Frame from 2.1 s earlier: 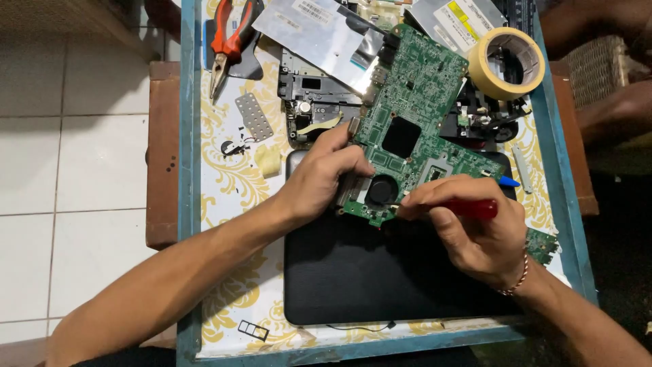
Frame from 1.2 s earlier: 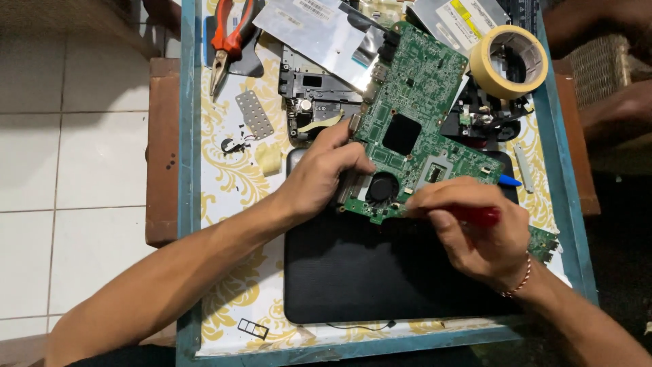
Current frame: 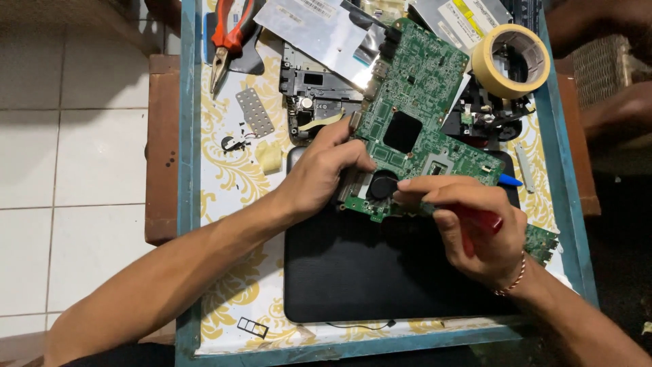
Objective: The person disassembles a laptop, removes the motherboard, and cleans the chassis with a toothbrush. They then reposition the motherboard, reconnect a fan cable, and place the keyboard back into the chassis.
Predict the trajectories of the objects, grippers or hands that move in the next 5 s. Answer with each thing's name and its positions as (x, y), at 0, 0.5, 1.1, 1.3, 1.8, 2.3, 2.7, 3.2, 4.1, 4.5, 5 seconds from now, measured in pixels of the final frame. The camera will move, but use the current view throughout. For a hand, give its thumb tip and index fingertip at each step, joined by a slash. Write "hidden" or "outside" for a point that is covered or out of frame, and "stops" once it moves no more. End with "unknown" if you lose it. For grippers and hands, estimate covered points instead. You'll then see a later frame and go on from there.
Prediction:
red-handled screwdriver: (464, 213) (485, 219) (455, 211) (447, 215) (464, 201) (447, 216) (478, 184) (453, 209) (450, 214) (474, 190) (457, 212)
right hand: (429, 216)/(441, 193) (447, 216)/(445, 210) (424, 208)/(426, 190) (419, 208)/(421, 191) (441, 207)/(446, 187) (415, 207)/(421, 194) (463, 184)/(457, 175) (422, 202)/(428, 188) (416, 203)/(422, 189) (460, 192)/(458, 180) (434, 214)/(433, 205)

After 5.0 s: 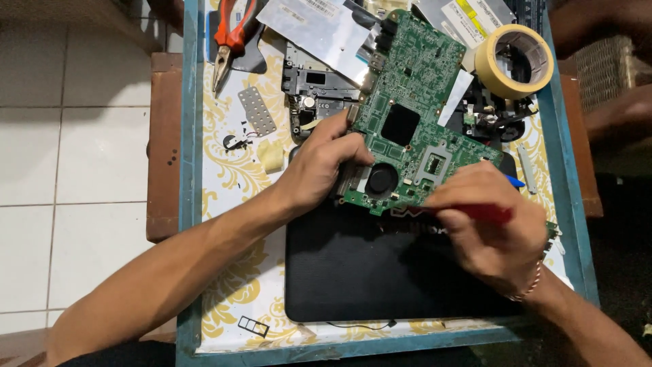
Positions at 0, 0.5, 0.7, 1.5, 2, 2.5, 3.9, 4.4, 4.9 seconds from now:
green laptop motherboard: (428, 141) (427, 140) (428, 141) (428, 142) (428, 140) (432, 136) (443, 125) (485, 116) (485, 200)
red-handled screwdriver: (458, 210) (464, 193) (451, 200) (451, 197) (493, 193) (514, 185) (486, 153) (557, 165) (597, 193)
left hand: (362, 153)/(360, 153) (363, 154)/(359, 152) (362, 153)/(362, 153) (363, 155)/(360, 153) (363, 153)/(360, 150) (360, 146)/(360, 147) (363, 143)/(377, 117) (354, 142)/outside (403, 233)/(426, 172)
right hand: (435, 212)/(435, 203) (443, 199)/(445, 183) (431, 205)/(434, 191) (430, 197)/(433, 184) (490, 202)/(470, 191) (482, 187)/(499, 172) (467, 157)/(485, 140) (530, 148)/(569, 149) (546, 259)/(581, 146)

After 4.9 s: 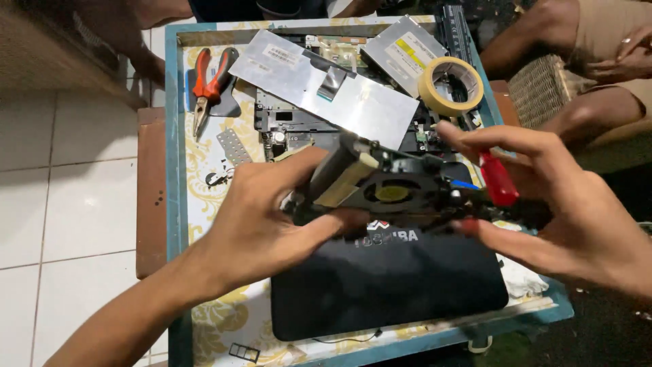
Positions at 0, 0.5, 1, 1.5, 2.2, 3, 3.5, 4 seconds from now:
green laptop motherboard: (418, 189) (373, 244) (375, 244) (380, 247) (373, 243) stops
red-handled screwdriver: (493, 171) (404, 178) (401, 177) (440, 153) (477, 119) (406, 127) (452, 126) (469, 123)
laptop keyboard with silver backing: (326, 89) (326, 89) (326, 89) (326, 89) (326, 92) (331, 88) (348, 95) (342, 94)
left hand: (355, 220)/(362, 169) (341, 226)/(335, 196) (339, 236)/(315, 170) (347, 240)/(316, 188) (347, 144)/(341, 119) (321, 110)/(326, 108) (337, 85)/(343, 83) (340, 87)/(344, 88)
right hand: (476, 231)/(470, 139) (401, 231)/(394, 164) (398, 214)/(392, 167) (423, 178)/(429, 139) (475, 161)/(454, 127) (407, 121)/(406, 126) (434, 122)/(430, 121) (448, 115)/(445, 120)

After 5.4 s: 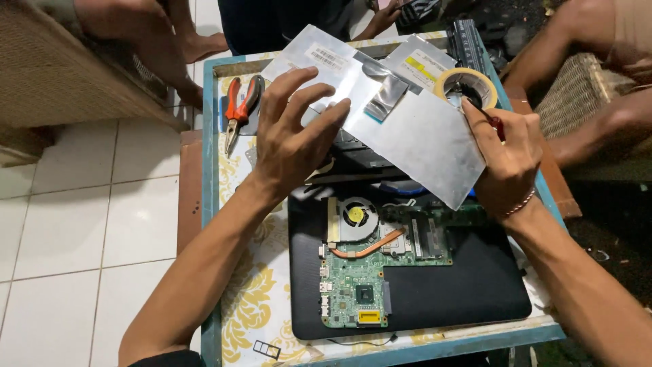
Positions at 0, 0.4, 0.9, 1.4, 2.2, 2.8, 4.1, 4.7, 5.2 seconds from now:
red-handled screwdriver: (493, 122) (493, 124) (474, 122) (494, 113) (508, 104) (499, 103) (511, 96) hidden hidden
laptop keyboard with silver backing: (372, 112) (374, 117) (364, 120) (354, 94) (337, 113) (333, 107) (372, 112) (364, 132) (304, 122)
left hand: (346, 111)/(348, 104) (345, 107)/(344, 102) (341, 107)/(345, 99) (315, 89)/(315, 85) (326, 115)/(322, 125) (346, 140)/(317, 120) (346, 155)/(350, 95) (334, 158)/(316, 107) (314, 133)/(278, 103)
right hand: (469, 124)/(466, 103) (463, 123)/(464, 103) (442, 137)/(444, 115) (460, 125)/(461, 108) (477, 115)/(473, 94) (470, 113)/(465, 93) (482, 115)/(485, 93) (456, 119)/(462, 119) (470, 119)/(460, 112)

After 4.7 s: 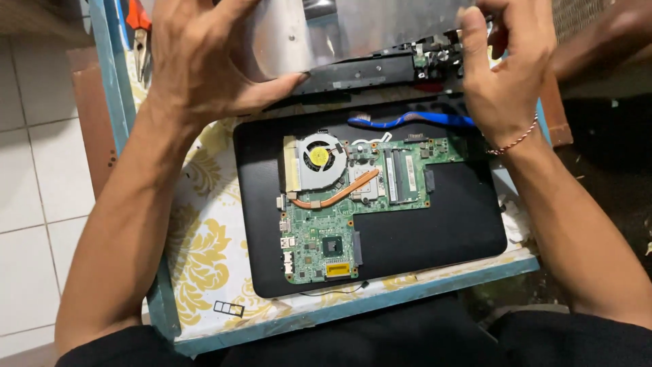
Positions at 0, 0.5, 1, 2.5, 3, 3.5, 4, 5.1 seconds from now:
red-handled screwdriver: hidden hidden outside outside outside outside (311, 12) (360, 46)
laptop keyboard with silver backing: (341, 31) (256, 11) outside outside outside outside outside outside
silver optical drive: outside outside outside outside outside (140, 99) (142, 91) (142, 91)
black laptop chassis panel: (362, 69) (362, 69) (362, 69) (362, 69) (362, 69) (362, 69) (362, 69) outside
left hand: (301, 70)/outside (271, 32)/outside outside outside outside outside outside outside
right hand: (467, 13)/(474, 14) (487, 13)/(475, 1) (447, 15)/outside outside (237, 35)/outside (164, 124)/(160, 58) (288, 72)/outside (348, 95)/(349, 40)

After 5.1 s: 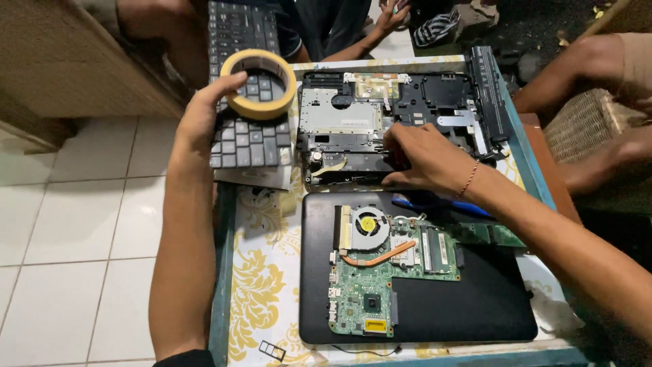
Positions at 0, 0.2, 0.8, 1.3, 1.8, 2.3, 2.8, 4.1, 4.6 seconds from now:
red-handled screwdriver: (397, 153) (401, 150) (415, 170) (412, 173) (423, 176) (585, 127) hidden hidden hidden
laptop keyboard with silver backing: (247, 87) (242, 115) (250, 135) (255, 143) (275, 211) stops
roll of masking tape: (258, 84) (254, 121) (263, 139) (262, 152) (267, 148) stops
black laptop chassis panel: (395, 124) (397, 129) (393, 144) (403, 144) (406, 144) (359, 115) (349, 109) (527, 119) (525, 122)
blue toothbrush: (446, 205) (446, 205) (446, 205) (446, 205) (446, 205) (446, 205) (446, 205) (558, 202) (560, 168)
left hand: (243, 78)/(246, 82) (252, 116)/(246, 118) (270, 141)/(253, 133) (258, 123)/(247, 115) (302, 118)/(310, 134) (258, 116)/(265, 112) (249, 118)/(257, 111) (417, 101)/(415, 117) (422, 105)/(416, 126)
right hand: (386, 186)/(389, 148) (386, 184)/(391, 146) (387, 207)/(400, 173) (392, 223)/(404, 196) (401, 218)/(411, 190) (558, 144)/(530, 131) (475, 156)/(491, 147) (500, 224)/(508, 219) (498, 203)/(503, 205)

